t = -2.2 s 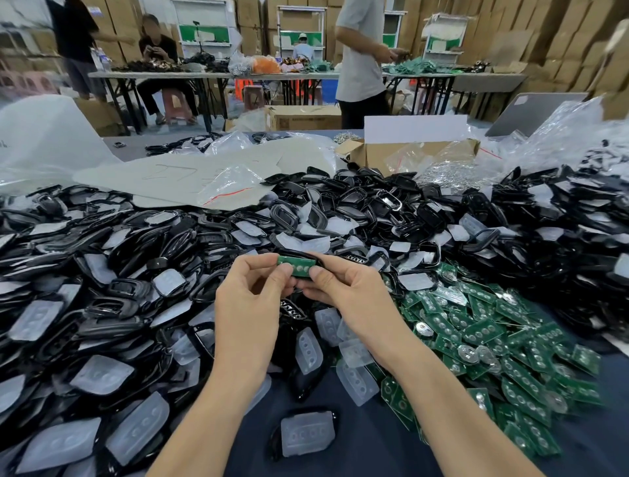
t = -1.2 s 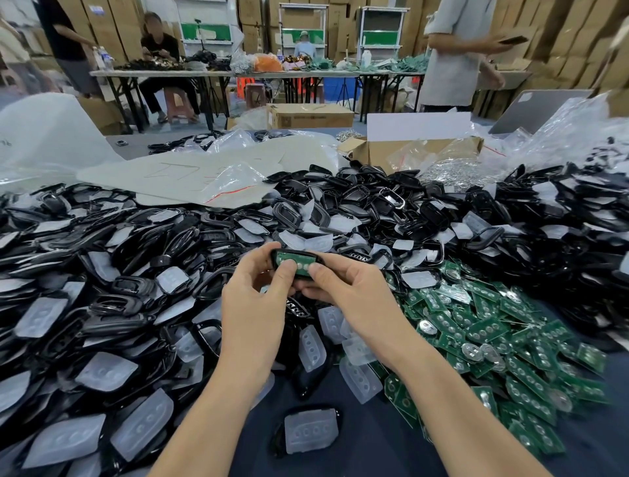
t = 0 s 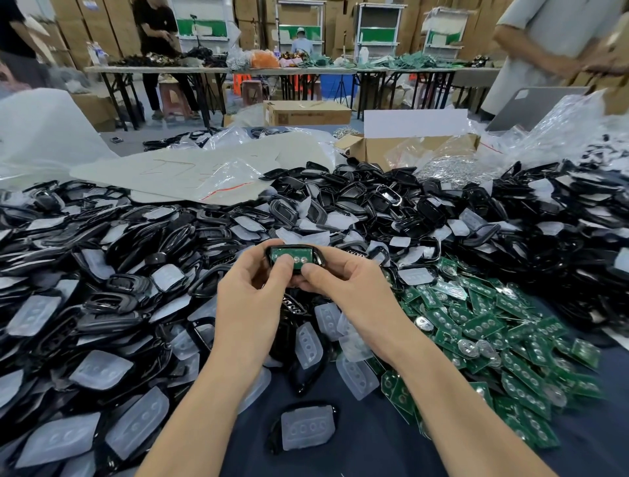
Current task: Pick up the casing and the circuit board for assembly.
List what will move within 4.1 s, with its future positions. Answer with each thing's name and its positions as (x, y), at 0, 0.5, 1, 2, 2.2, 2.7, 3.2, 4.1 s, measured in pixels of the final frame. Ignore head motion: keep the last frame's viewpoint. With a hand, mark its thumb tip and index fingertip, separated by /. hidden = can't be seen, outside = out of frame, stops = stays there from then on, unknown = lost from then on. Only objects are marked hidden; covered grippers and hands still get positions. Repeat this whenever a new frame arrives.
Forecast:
green circuit board: (292, 258) (297, 258) (306, 263) (329, 249) (309, 264) (315, 366) (331, 397) (360, 375)
black key fob casing half: (295, 258) (298, 258) (306, 264) (329, 253) (311, 267) (320, 369) (334, 400) (363, 378)
black casing half with translucent button pad: (306, 427) (306, 427) (306, 427) (306, 427) (306, 427) (306, 427) (307, 433) (316, 417)
left hand: (286, 256)/(289, 243) (289, 255)/(292, 240) (293, 259)/(295, 244) (286, 319)/(293, 312) (276, 406)/(282, 409) (295, 449)/(249, 445) (298, 429)/(278, 440) (316, 413)/(301, 398)
right hand: (301, 267)/(293, 246) (310, 261)/(299, 252) (309, 268)/(302, 254) (328, 255)/(320, 250) (309, 273)/(304, 261) (313, 372)/(304, 355) (327, 404)/(321, 383) (358, 376)/(353, 361)

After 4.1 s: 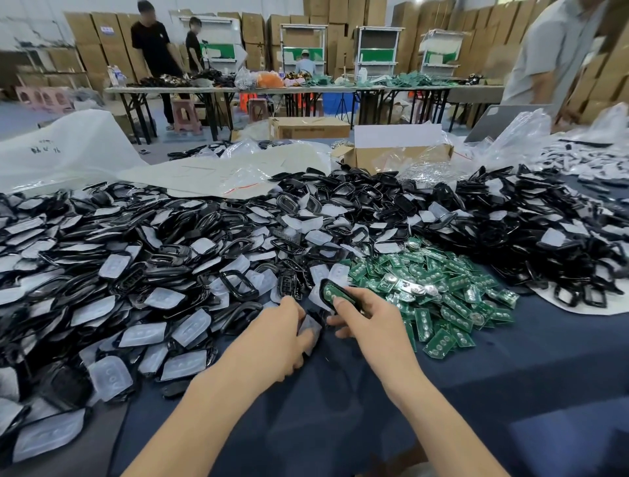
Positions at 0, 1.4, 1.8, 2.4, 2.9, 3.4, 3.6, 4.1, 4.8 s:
green circuit board: (338, 296) (315, 242) (312, 244) (309, 244) (307, 236) hidden hidden hidden hidden
black key fob casing half: (340, 298) (315, 242) (314, 243) (309, 243) (307, 238) (307, 234) (308, 233) stops
black casing half with translucent button pad: (310, 332) (293, 239) (294, 242) (293, 242) (297, 239) (303, 236) (305, 234) (311, 229) (312, 232)
left hand: (310, 325)/(300, 319) (300, 239)/(294, 225) (299, 243)/(291, 226) (297, 245)/(291, 230) (302, 244)/(298, 230) (296, 237)/(304, 222) (298, 237)/(299, 232) (298, 234)/(316, 242) (295, 232)/(298, 226)
right hand: (337, 296)/(334, 287) (307, 237)/(299, 230) (309, 236)/(298, 237) (307, 240)/(293, 240) (303, 236)/(293, 234) (301, 239)/(297, 229) (301, 238)/(297, 229) (308, 225)/(298, 217) (316, 224)/(307, 213)

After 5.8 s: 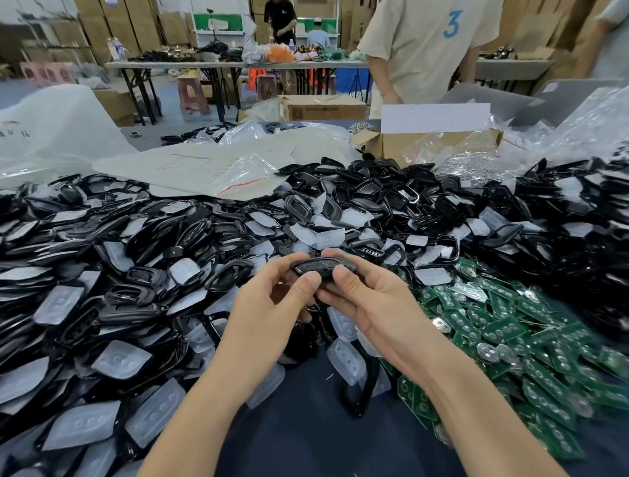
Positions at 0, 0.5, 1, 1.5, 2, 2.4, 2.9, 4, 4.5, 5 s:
left hand: (315, 276)/(312, 256) (315, 274)/(314, 261) (319, 274)/(317, 262) (323, 275)/(323, 267) (316, 274)/(320, 273) (317, 273)/(315, 267) (323, 277)/(317, 269) (299, 266)/(304, 255) (302, 264)/(305, 248) (306, 266)/(311, 254)
right hand: (336, 268)/(320, 254) (339, 258)/(331, 243) (338, 253)/(345, 247) (337, 256)/(355, 250) (336, 259)/(348, 253) (337, 261)/(349, 255) (339, 257)/(332, 242) (336, 260)/(329, 240) (345, 258)/(338, 245) (347, 258)/(335, 238)

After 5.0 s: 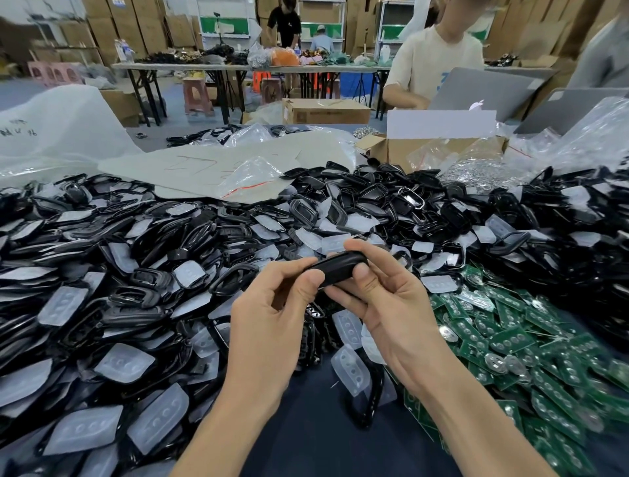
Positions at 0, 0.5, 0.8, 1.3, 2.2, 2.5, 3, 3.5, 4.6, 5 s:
black key fob casing half: (334, 269) (334, 271) (331, 272) (332, 269) (331, 271) (329, 272) (324, 275) stops
black casing half with translucent button pad: (334, 269) (334, 271) (331, 272) (332, 269) (331, 271) (329, 272) (324, 275) stops
left hand: (313, 272)/(318, 260) (312, 272)/(319, 264) (306, 271)/(314, 264) (306, 270)/(314, 261) (335, 285)/(332, 262) (326, 281)/(327, 264) (315, 277)/(319, 262) (311, 280)/(320, 266) (322, 279)/(326, 265) (322, 278)/(326, 265)
right hand: (355, 264)/(342, 244) (354, 267)/(343, 247) (350, 267)/(337, 250) (352, 266)/(341, 246) (345, 267)/(352, 252) (340, 271)/(356, 260) (334, 282)/(355, 277) (332, 282)/(355, 277) (329, 280)/(353, 280) (329, 283)/(352, 281)

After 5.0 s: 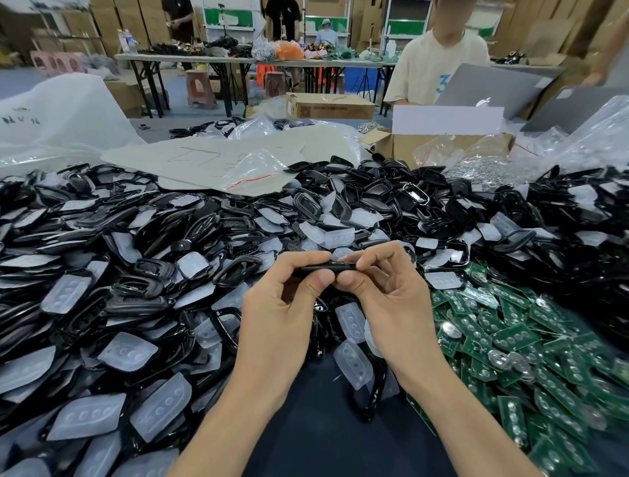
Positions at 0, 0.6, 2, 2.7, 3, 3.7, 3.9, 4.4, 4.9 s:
black key fob casing half: (325, 270) (318, 284) (324, 292) (326, 278) (325, 277) (326, 276) (312, 280) (317, 286) (327, 279)
black casing half with translucent button pad: (325, 270) (318, 284) (324, 292) (326, 278) (325, 277) (326, 276) (312, 280) (317, 286) (327, 279)
left hand: (326, 270)/(331, 257) (316, 271)/(342, 273) (308, 272)/(331, 300) (339, 277)/(350, 256) (338, 275)/(350, 256) (317, 256)/(343, 257) (307, 263)/(334, 264) (319, 264)/(347, 273) (337, 269)/(348, 268)
right hand: (333, 275)/(357, 273) (325, 276)/(335, 256) (313, 296)/(333, 293) (343, 267)/(354, 274) (340, 269)/(354, 274) (339, 265)/(343, 274) (335, 269)/(338, 268) (326, 275)/(327, 257) (346, 263)/(331, 252)

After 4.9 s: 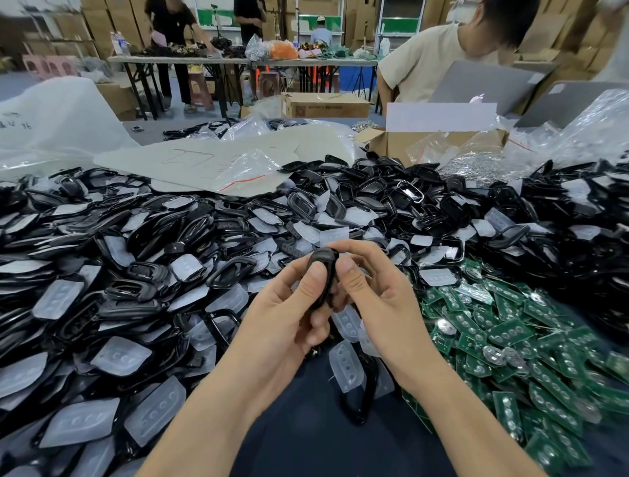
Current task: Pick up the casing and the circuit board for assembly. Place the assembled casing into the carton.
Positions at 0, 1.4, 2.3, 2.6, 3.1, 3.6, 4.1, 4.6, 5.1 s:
black key fob casing half: (319, 278) outside hidden hidden hidden hidden hidden hidden hidden
black casing half with translucent button pad: (319, 278) outside hidden hidden hidden hidden hidden hidden hidden
black plastic casing piece: hidden hidden hidden hidden hidden (351, 282) (350, 275) (403, 356) (403, 356)
left hand: (329, 269)/(340, 267) outside outside (397, 322)/(451, 309) (317, 296)/(312, 279) (318, 292)/(322, 279) (321, 294)/(324, 280) (322, 296)/(326, 281) (333, 295)/(338, 281)
right hand: (338, 262)/(323, 251) outside outside (417, 324)/(391, 301) (361, 267)/(352, 245) (339, 279)/(343, 269) (352, 261)/(352, 258) (406, 236)/(396, 223) (453, 252)/(450, 232)

